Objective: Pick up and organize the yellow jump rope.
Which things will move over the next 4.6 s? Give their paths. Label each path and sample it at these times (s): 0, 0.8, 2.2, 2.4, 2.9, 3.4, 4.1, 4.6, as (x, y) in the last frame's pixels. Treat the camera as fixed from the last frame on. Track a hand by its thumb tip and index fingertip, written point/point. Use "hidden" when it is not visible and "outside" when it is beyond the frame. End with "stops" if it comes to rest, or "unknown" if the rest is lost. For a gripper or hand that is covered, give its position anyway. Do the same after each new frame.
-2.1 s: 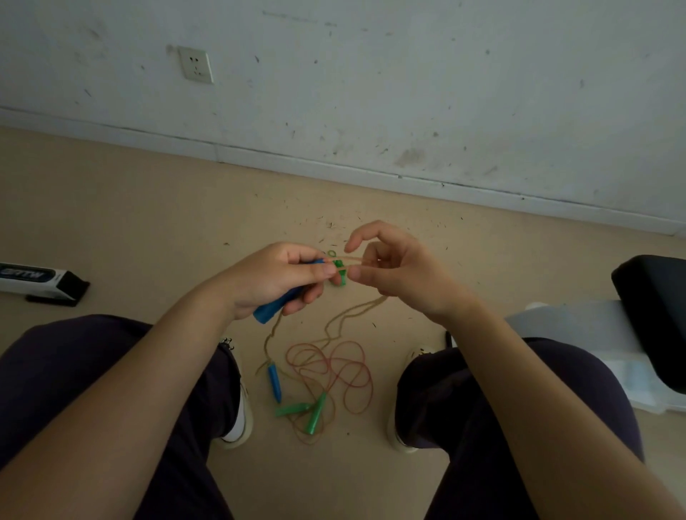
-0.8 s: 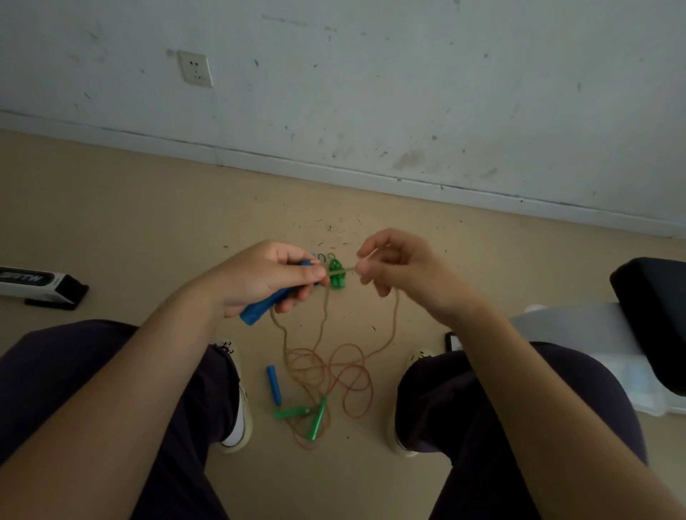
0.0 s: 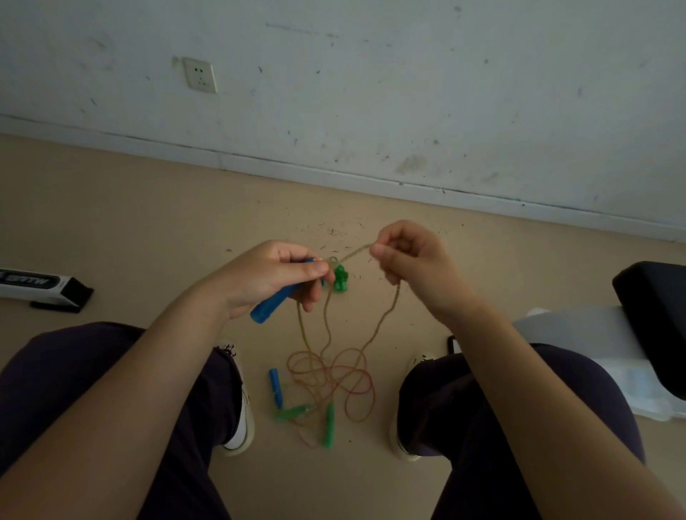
yellow jump rope with blue handles: (289, 291) (292, 297) (284, 288) (295, 299) (291, 294) (291, 297) (301, 305) (308, 314)
left hand: (326, 268)/(332, 282) (331, 271)/(333, 286) (318, 261)/(325, 272) (331, 275)/(335, 286) (326, 270)/(331, 280) (328, 272)/(334, 284) (342, 281)/(346, 290) (340, 303)/(350, 288)
right hand: (370, 250)/(376, 249) (355, 271)/(359, 261) (388, 235)/(392, 238) (342, 281)/(347, 269) (373, 252)/(378, 240) (368, 253)/(377, 243) (347, 273)/(352, 269) (339, 276)/(338, 264)

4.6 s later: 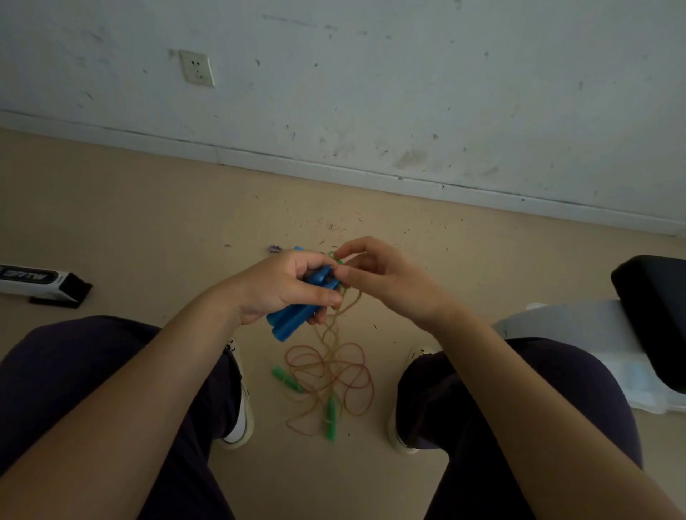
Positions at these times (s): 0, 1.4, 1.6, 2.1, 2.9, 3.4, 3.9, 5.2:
yellow jump rope with blue handles: (305, 308) (301, 231) (312, 236) (333, 259) (319, 229) (334, 293) (349, 288) (338, 241)
left hand: (337, 297)/(347, 282) (313, 241)/(308, 243) (325, 252)/(320, 258) (335, 276)/(334, 287) (322, 241)/(323, 260) (343, 312)/(324, 312) (348, 287)/(342, 300) (341, 249)/(339, 247)
right hand: (337, 270)/(336, 258) (361, 253)/(369, 234) (361, 246)/(377, 222) (368, 238)/(366, 246) (381, 227)/(386, 232) (341, 278)/(342, 274) (342, 257)/(350, 262) (349, 244)/(335, 256)

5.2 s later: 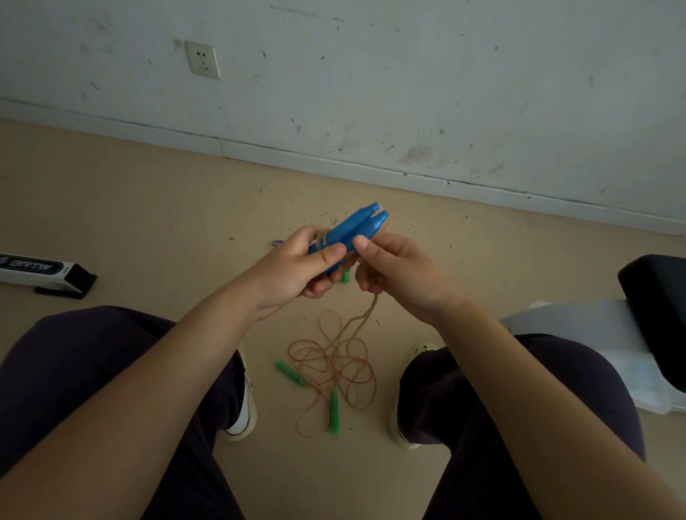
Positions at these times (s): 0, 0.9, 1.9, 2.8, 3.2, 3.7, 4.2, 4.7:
yellow jump rope with blue handles: (345, 235) (335, 238) (352, 277) (357, 281) (351, 261) (339, 231) (342, 229) (336, 227)
left hand: (348, 243)/(346, 241) (330, 232)/(326, 246) (359, 283)/(357, 277) (363, 284)/(361, 286) (360, 271)/(351, 275) (341, 237)/(339, 240) (341, 234)/(346, 231) (339, 232)/(340, 228)
right hand: (357, 238)/(342, 250) (350, 247)/(355, 267) (344, 254)/(367, 247) (339, 261)/(351, 271) (364, 226)/(345, 255) (348, 254)/(345, 258) (346, 250)/(352, 268) (344, 237)/(352, 268)

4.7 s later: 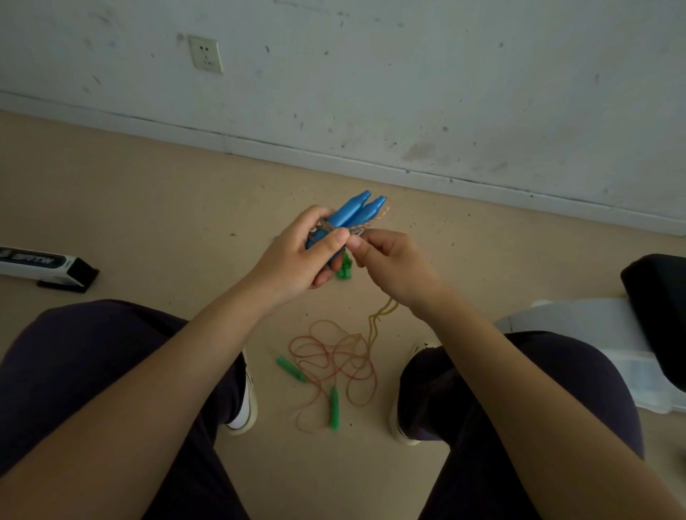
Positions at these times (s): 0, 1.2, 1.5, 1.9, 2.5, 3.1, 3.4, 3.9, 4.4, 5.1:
yellow jump rope with blue handles: (340, 223) (353, 281) (348, 274) (345, 256) (339, 229) (338, 227) (340, 228) (340, 243) (341, 242) (329, 225)
left hand: (342, 227)/(343, 224) (372, 294)/(370, 279) (366, 281)/(361, 258) (362, 254)/(355, 252) (347, 235)/(334, 239) (342, 232)/(345, 231) (344, 236)/(350, 224) (359, 251)/(359, 242) (353, 251)/(363, 229) (342, 229)/(345, 217)
right hand: (347, 233)/(355, 264) (342, 258)/(370, 256) (345, 248)/(356, 262) (352, 231)/(364, 254) (353, 235)/(342, 253) (348, 235)/(344, 268) (347, 236)/(344, 265) (349, 243)/(353, 278) (362, 226)/(359, 261) (353, 242)/(340, 247)

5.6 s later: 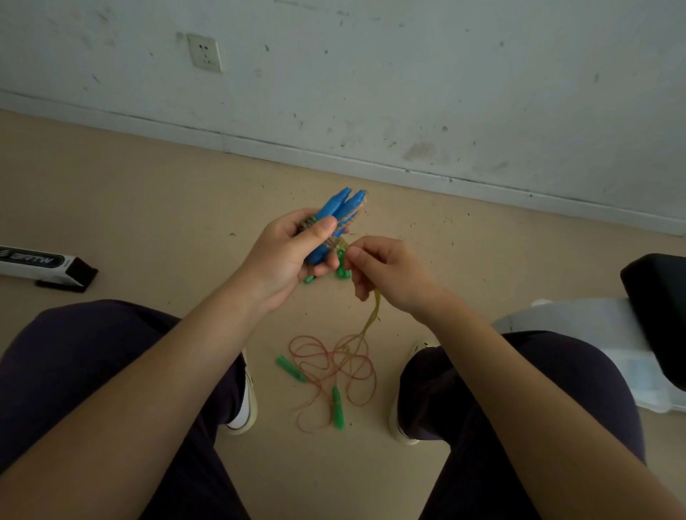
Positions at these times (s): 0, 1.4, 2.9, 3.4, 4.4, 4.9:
yellow jump rope with blue handles: (329, 223) (351, 275) (342, 237) (319, 217) (348, 279) (335, 221)
left hand: (336, 221)/(342, 226) (368, 291)/(367, 274) (358, 246)/(346, 265) (329, 215)/(322, 244) (362, 290)/(341, 300) (345, 228)/(333, 247)
right hand: (351, 249)/(347, 268) (348, 258)/(369, 252) (363, 223)/(352, 254) (347, 251)/(349, 259) (349, 259)/(357, 255) (358, 238)/(345, 246)

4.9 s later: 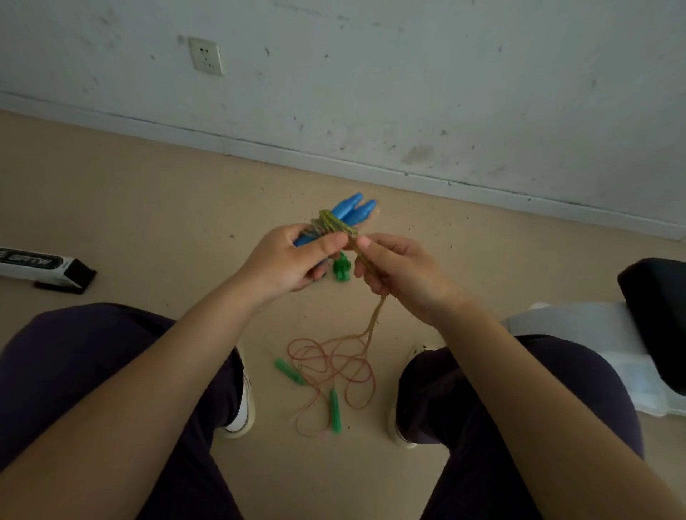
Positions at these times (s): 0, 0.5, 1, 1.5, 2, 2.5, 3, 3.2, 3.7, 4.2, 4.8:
yellow jump rope with blue handles: (334, 224) (324, 233) (361, 282) (358, 258) (331, 224) (332, 248) (358, 287) (356, 286) (359, 277) (337, 224) (334, 253)
left hand: (345, 231)/(333, 250) (334, 239)/(318, 262) (370, 294)/(345, 305) (371, 273)/(352, 286) (339, 226)/(329, 252) (340, 252)/(322, 272) (361, 297)/(338, 307) (359, 298)/(338, 304) (363, 289)/(345, 297) (346, 229)/(332, 254) (341, 257)/(322, 279)
right hand: (357, 241)/(344, 249) (360, 246)/(363, 258) (357, 253)/(365, 252) (364, 229)/(360, 246) (354, 251)/(357, 266) (367, 246)/(373, 269) (360, 250)/(360, 264) (351, 255)/(356, 259) (359, 245)/(360, 253) (354, 245)/(344, 231) (358, 253)/(363, 266)

